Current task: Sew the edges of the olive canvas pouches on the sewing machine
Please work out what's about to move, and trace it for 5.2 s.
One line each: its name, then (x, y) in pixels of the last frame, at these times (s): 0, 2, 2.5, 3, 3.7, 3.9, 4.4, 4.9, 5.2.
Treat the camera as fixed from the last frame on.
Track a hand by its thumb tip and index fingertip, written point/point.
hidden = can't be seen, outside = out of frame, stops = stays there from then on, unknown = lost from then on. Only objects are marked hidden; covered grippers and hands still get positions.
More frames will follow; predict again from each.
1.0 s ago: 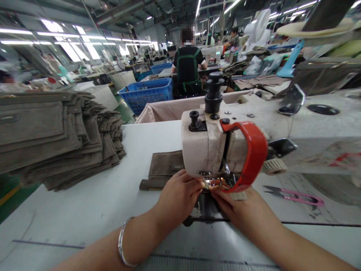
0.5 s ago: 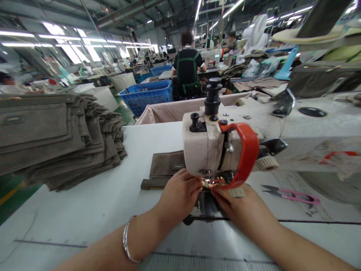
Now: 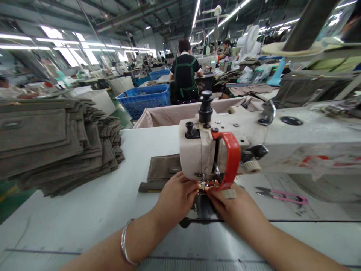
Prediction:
olive canvas pouch: (34, 129) outside outside outside hidden hidden hidden hidden hidden
left hand: (197, 189)/(202, 190) (22, 128)/(19, 121) (19, 113)/(14, 106) (117, 225)/(119, 219) outside outside unknown

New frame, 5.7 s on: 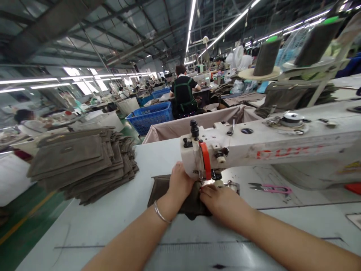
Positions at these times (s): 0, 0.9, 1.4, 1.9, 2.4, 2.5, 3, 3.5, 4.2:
olive canvas pouch: (183, 199) (177, 200) (175, 202) (175, 200) (175, 199) (175, 199) (176, 199) (176, 199) (178, 188)
left hand: (196, 174)/(198, 174) (199, 196)/(206, 192) (198, 198)/(205, 193) (199, 194)/(205, 192) (199, 195)/(205, 189) (202, 201)/(206, 191) (201, 213)/(210, 204) (208, 214)/(212, 200) (203, 204)/(208, 200)
right hand: (207, 200)/(204, 204) (212, 206)/(207, 212) (213, 206)/(209, 214) (213, 206)/(210, 213) (221, 208)/(211, 211) (234, 206)/(218, 206) (220, 211)/(212, 212) (216, 227)/(218, 231) (219, 217)/(210, 216)

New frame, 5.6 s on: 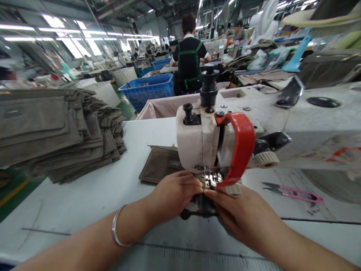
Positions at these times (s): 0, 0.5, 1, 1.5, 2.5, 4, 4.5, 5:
olive canvas pouch: (168, 166) (166, 158) (166, 216) (174, 219) (177, 234) (182, 211) (182, 196) (180, 174)
left hand: (198, 191)/(205, 193) (196, 178)/(201, 179) (202, 197)/(204, 193) (200, 232)/(207, 196) outside outside/(215, 241) (204, 249)/(211, 244) (197, 216)/(207, 213)
right hand: (220, 204)/(204, 194) (218, 202)/(205, 190) (220, 202)/(205, 193) (221, 203)/(207, 196) outside unknown

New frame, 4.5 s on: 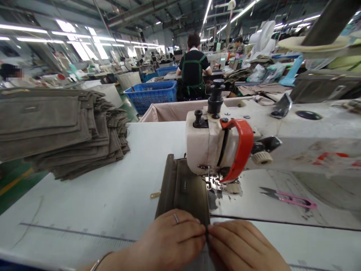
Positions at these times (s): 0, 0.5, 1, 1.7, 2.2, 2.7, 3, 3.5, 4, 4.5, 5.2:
olive canvas pouch: (183, 196) (181, 175) (180, 158) (178, 153) (167, 172) (170, 207) (170, 204) (171, 184) (172, 170) (171, 173) (169, 167)
left hand: (204, 247)/(211, 244) (197, 217)/(207, 214) (199, 190)/(205, 189) (197, 182)/(203, 184) (195, 209)/(195, 192) (206, 253)/(210, 225) (208, 241)/(213, 223) (204, 208)/(210, 201) (197, 197)/(203, 190) (202, 198)/(208, 197) (201, 188)/(206, 189)
right hand: (228, 249)/(209, 238) (213, 220)/(203, 210) (214, 201)/(203, 187) (213, 197)/(205, 189) (215, 199)/(207, 195) (221, 206)/(206, 200) (223, 207)/(206, 199) (221, 203)/(206, 197) (226, 188)/(223, 190) (216, 201)/(211, 202) (217, 192)/(209, 192)

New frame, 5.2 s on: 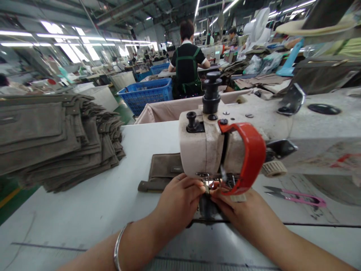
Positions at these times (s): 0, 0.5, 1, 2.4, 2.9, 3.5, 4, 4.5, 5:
olive canvas pouch: (25, 124) (25, 124) (25, 124) (25, 124) (30, 120) (143, 232) outside outside outside
left hand: (202, 192)/(208, 192) (201, 188)/(206, 189) (200, 187)/(206, 189) outside (34, 124)/(29, 115) (151, 240)/(151, 209) (155, 265)/(161, 247) outside outside

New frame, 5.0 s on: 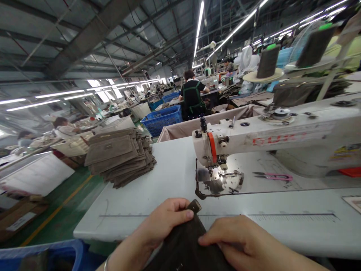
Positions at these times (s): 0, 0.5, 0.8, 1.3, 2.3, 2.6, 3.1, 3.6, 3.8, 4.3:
olive canvas pouch: (189, 248) (193, 185) (189, 188) (188, 185) (187, 184) (187, 185) (188, 182) (188, 182) (187, 182) (188, 174)
left hand: (196, 214)/(195, 220) (207, 166)/(206, 162) (209, 183)/(214, 177) (208, 182)/(214, 177) (210, 181)/(215, 178) (210, 182)/(216, 178) (211, 199)/(217, 185) (211, 190)/(219, 184) (216, 195)/(221, 187) (213, 189)/(217, 187)
right hand: (219, 244)/(199, 249) (213, 184)/(210, 186) (219, 190)/(212, 187) (218, 187)/(211, 188) (221, 189)/(212, 189) (219, 189)/(211, 189) (230, 179)/(226, 177) (223, 202)/(221, 206) (222, 200)/(218, 202) (225, 196)/(220, 198)

